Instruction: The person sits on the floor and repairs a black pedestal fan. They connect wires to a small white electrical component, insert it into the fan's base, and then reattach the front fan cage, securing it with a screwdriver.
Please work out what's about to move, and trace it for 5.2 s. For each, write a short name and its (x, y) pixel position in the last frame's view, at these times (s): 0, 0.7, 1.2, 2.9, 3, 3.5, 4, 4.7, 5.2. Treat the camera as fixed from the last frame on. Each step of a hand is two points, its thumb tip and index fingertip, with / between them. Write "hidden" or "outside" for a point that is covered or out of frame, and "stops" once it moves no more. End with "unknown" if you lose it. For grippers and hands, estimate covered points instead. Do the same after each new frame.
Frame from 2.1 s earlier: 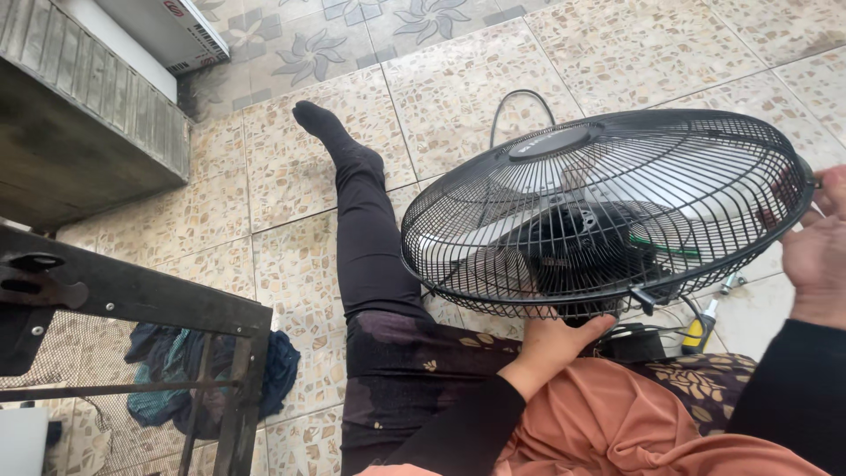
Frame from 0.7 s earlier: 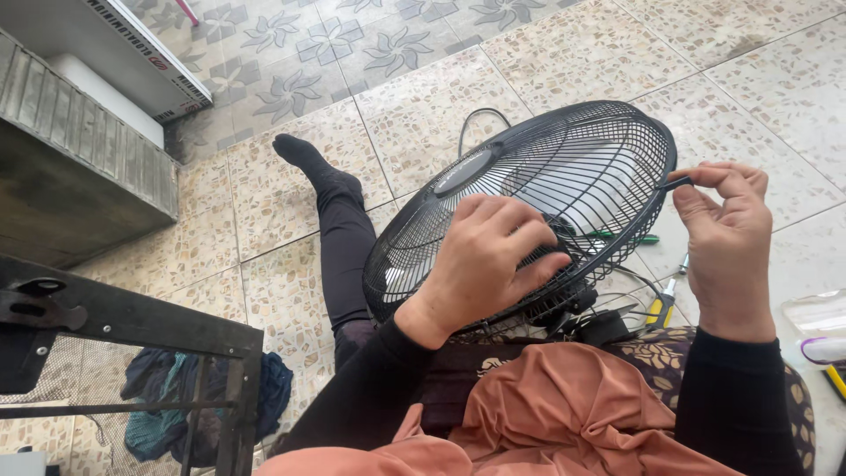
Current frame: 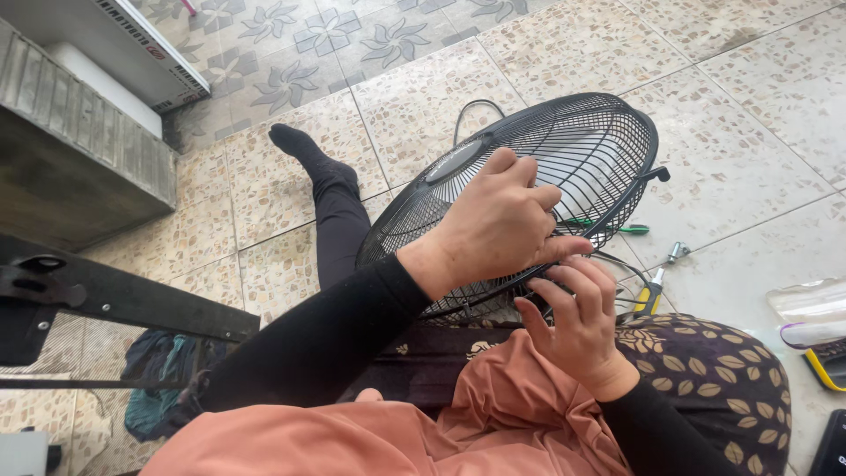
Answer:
black pedestal fan: (542, 238) (540, 242) (536, 250) (526, 238) (525, 238) (514, 226) (537, 211) (567, 217) (548, 217)
black wire front fan cage: (509, 192) (506, 192) (509, 195) (526, 179) (529, 180) (525, 174) (547, 160) (563, 172) (548, 175)
left hand: (583, 251)/(529, 235) (510, 257)/(510, 235) (505, 218)/(496, 214) (461, 270)/(390, 247) (452, 264)/(388, 243) (472, 233)/(428, 208) (517, 249)/(468, 241) (517, 262)/(467, 247) (547, 277)/(496, 270)
right hand: (527, 293)/(541, 282) (518, 293)/(530, 272) (523, 287)/(546, 273) (685, 216)/(667, 210) (683, 218)/(665, 213) unknown

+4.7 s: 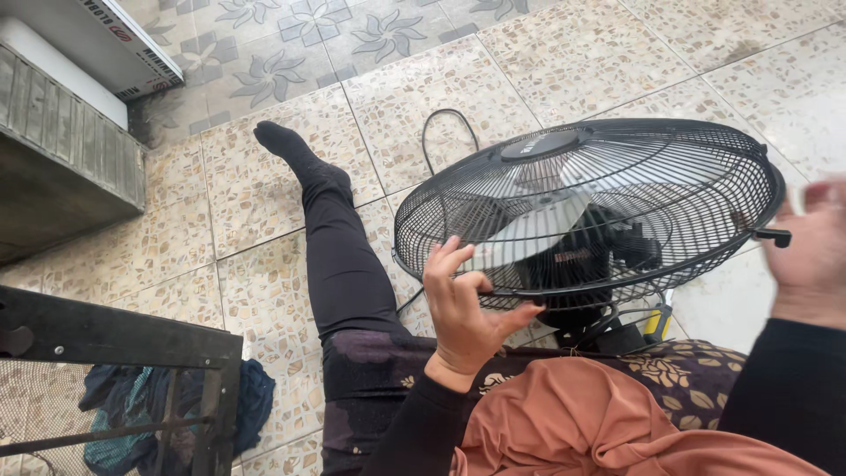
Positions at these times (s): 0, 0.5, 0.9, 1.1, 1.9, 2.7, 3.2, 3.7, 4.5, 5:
black pedestal fan: (588, 249) (576, 256) (587, 260) (598, 249) (614, 258) (614, 251) (597, 240) (578, 240) (588, 237) (604, 233)
black wire front fan cage: (584, 198) (577, 208) (558, 215) (565, 207) (576, 205) (586, 199) (603, 185) (598, 178) (591, 191) (602, 187)
left hand: (540, 306)/(482, 285) (576, 326)/(515, 313) (598, 342)/(593, 318) (609, 320)/(592, 289) (641, 293)/(614, 208) (622, 301)/(597, 209) (399, 226)/(392, 212) (527, 268)/(461, 211) (594, 287)/(552, 228) (598, 282)/(560, 219)
right hand: (808, 184)/(793, 187) (637, 299)/(662, 293) (612, 314)/(655, 305) (630, 273)/(667, 280) (657, 257)/(678, 283) (657, 266)/(666, 288) (718, 227)/(717, 259) (717, 228)/(714, 252) (591, 267)/(620, 298) (596, 264)/(620, 290)

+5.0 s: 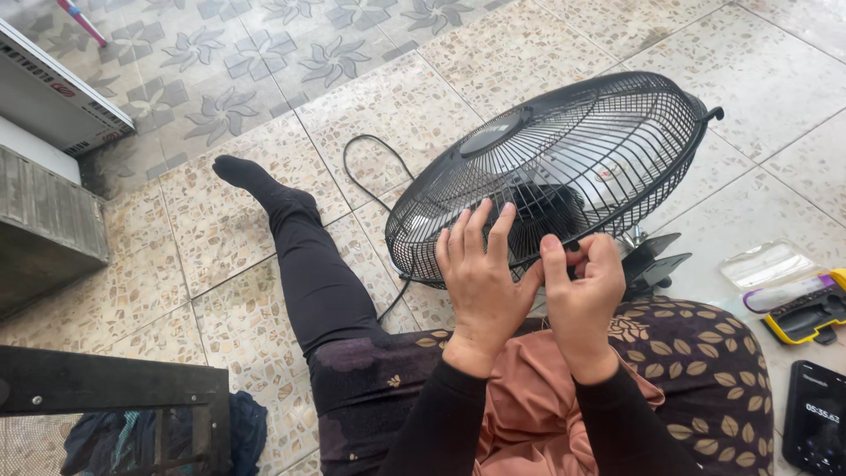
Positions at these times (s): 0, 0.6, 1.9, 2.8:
black pedestal fan: (549, 209) (562, 234) (563, 251) (560, 265)
black wire front fan cage: (539, 168) (539, 193) (532, 219) (527, 236)
left hand: (551, 254)/(508, 202) (587, 290)/(527, 237) (683, 237)/(687, 161) (689, 254)/(699, 192)
right hand: (546, 238)/(572, 259) (586, 268)/(601, 295) (631, 302)/(640, 310) (642, 322)/(652, 350)

